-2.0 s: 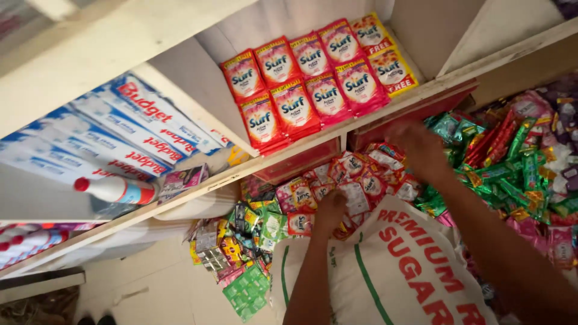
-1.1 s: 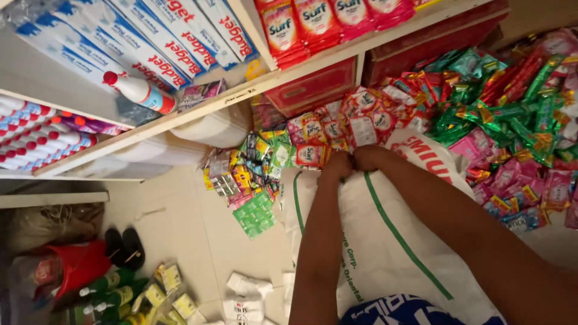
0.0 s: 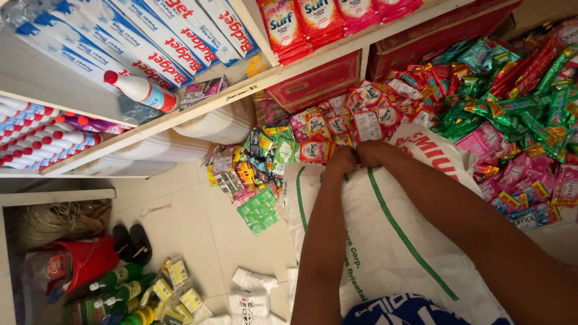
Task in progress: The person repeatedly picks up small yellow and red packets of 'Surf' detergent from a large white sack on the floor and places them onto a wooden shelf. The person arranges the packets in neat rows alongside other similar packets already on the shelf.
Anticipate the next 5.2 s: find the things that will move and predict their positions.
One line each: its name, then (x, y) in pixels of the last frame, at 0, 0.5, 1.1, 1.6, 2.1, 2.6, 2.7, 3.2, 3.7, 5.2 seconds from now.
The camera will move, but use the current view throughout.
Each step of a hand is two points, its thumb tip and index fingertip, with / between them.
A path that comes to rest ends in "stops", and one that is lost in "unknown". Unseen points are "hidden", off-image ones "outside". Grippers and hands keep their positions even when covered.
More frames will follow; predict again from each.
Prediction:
yellow Surf detergent packet: hidden hidden hidden hidden hidden (345, 131) (348, 132) (332, 112) (355, 123) (356, 115)
left hand: (355, 159)/(354, 159) (355, 159)/(354, 157) (358, 157)/(355, 157) (336, 134)/(333, 138) (345, 140)/(344, 138) (351, 146)/(347, 137) (352, 146)/(350, 141) (335, 117)/(329, 121) (324, 126)/(326, 122) (348, 131)/(343, 128)
right hand: (362, 164)/(366, 161) (362, 163)/(365, 161) (363, 160)/(367, 159) (343, 135)/(350, 134) (350, 147)/(355, 143) (353, 134)/(357, 129) (350, 133)/(357, 126) (333, 117)/(332, 112) (364, 111)/(361, 112) (387, 95)/(379, 105)

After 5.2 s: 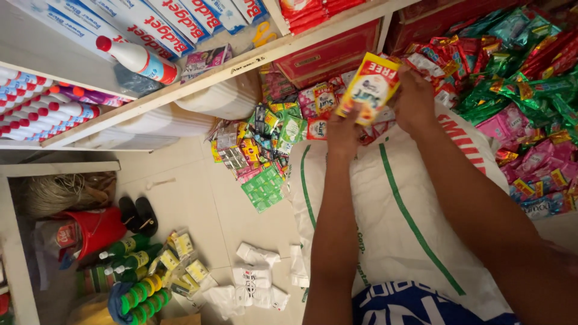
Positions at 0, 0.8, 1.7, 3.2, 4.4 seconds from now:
yellow Surf detergent packet: (368, 88) (355, 108) (363, 116) outside outside
left hand: (359, 105)/(353, 103) (325, 103)/(328, 102) (324, 108)/(343, 94) outside (377, 90)/(380, 86)
right hand: (405, 66)/(395, 78) (376, 92)/(374, 93) (373, 84)/(373, 99) outside outside

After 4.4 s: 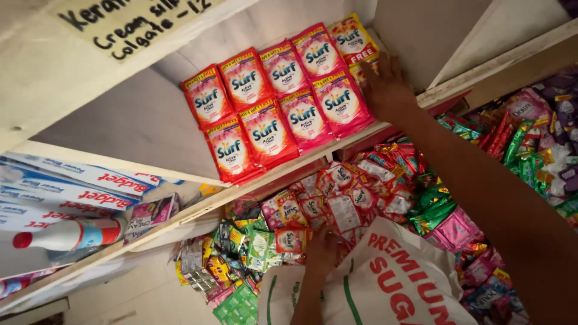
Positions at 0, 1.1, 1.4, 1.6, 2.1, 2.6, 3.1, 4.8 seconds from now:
yellow Surf detergent packet: (289, 209) (289, 209) (291, 209) (293, 210) (296, 211) (304, 210) (301, 206) (364, 241)
left hand: (335, 238)/(337, 232) (333, 236)/(333, 232) (288, 242)/(291, 235) (285, 234)/(288, 227) (285, 218)/(285, 219) (306, 217)/(301, 213) (285, 208)/(280, 203) (336, 287)/(341, 278)
right hand: (364, 85)/(365, 60) (387, 100)/(387, 85) (316, 235)/(313, 229) (291, 235)/(289, 230) (312, 230)/(307, 220) (316, 241)/(304, 231) (312, 216)/(312, 212) (385, 244)/(360, 247)

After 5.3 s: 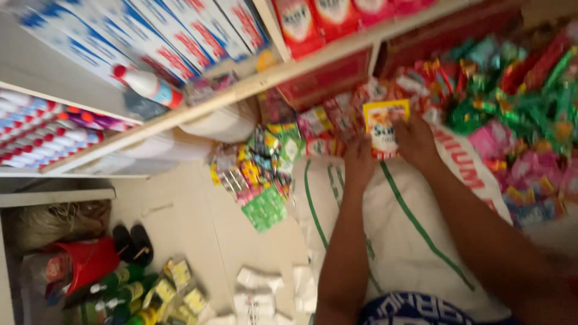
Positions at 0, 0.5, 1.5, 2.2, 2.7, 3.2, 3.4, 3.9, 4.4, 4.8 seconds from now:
yellow Surf detergent packet: (387, 129) (384, 143) (374, 142) (362, 141) (355, 137) (353, 123) (354, 115) (376, 139) (388, 122) (385, 112)
left hand: (369, 139)/(374, 142) (374, 140)/(374, 147) (351, 136)/(367, 128) (351, 127)/(368, 122) (347, 134)/(358, 124) (367, 137)/(372, 131) (350, 129)/(368, 125) (368, 141)/(376, 135) (381, 134)/(383, 142) (382, 124)/(382, 136)
right hand: (395, 115)/(395, 126) (396, 129)/(403, 134) (380, 128)/(388, 119) (368, 143)/(368, 117) (368, 145)/(364, 121) (354, 139)/(355, 111) (351, 143)/(352, 113) (388, 121)/(387, 129) (397, 102)/(396, 109) (393, 91)/(394, 106)

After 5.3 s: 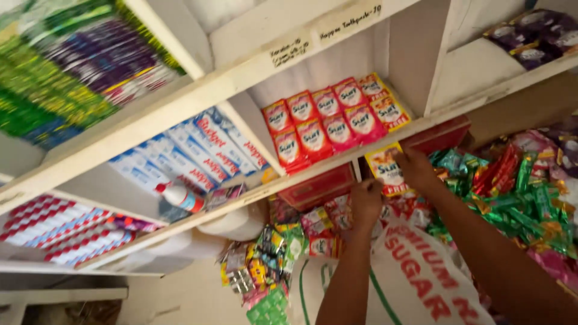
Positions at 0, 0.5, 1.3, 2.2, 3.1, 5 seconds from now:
yellow Surf detergent packet: (388, 170) (381, 83) (372, 81) hidden hidden hidden
pink Surf detergent packet: hidden hidden (393, 212) (393, 212) hidden (384, 195)
left hand: (379, 183)/(380, 185) (373, 101)/(368, 98) (365, 221)/(367, 217) (366, 246)/(363, 247) (365, 262)/(364, 261) (351, 202)/(357, 204)
right hand: (393, 156)/(397, 165) (389, 75)/(393, 76) (369, 93)/(365, 80) (375, 268)/(373, 265) (392, 254)/(395, 255) (397, 197)/(394, 195)

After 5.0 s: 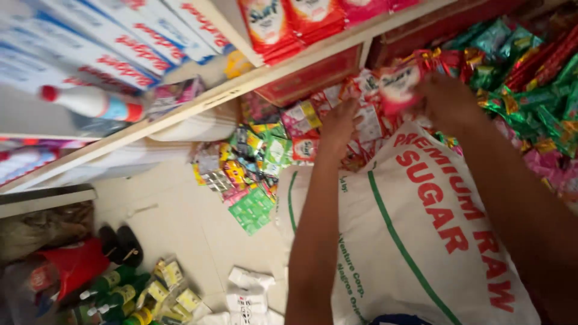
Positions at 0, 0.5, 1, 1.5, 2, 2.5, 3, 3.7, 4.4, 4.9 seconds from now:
pink Surf detergent packet: (399, 88) (337, 171) (343, 177) (343, 174) (355, 174) (361, 166) (354, 181) (356, 176) (359, 170) (352, 166)
left hand: (352, 100)/(358, 100) (318, 153)/(325, 150) (324, 157)/(337, 167) (315, 160)/(332, 164) (337, 165)/(347, 168) (357, 163)/(355, 170) (327, 158)/(351, 152) (337, 166)/(364, 154) (317, 156)/(353, 145) (325, 156)/(345, 148)
right hand: (417, 92)/(412, 89) (346, 185)/(347, 178) (341, 190)/(344, 187) (344, 187)/(345, 186) (353, 162)/(357, 168) (367, 150)/(370, 164) (366, 170)/(372, 144) (337, 187)/(338, 152) (382, 138)/(381, 121) (367, 157)/(366, 157)

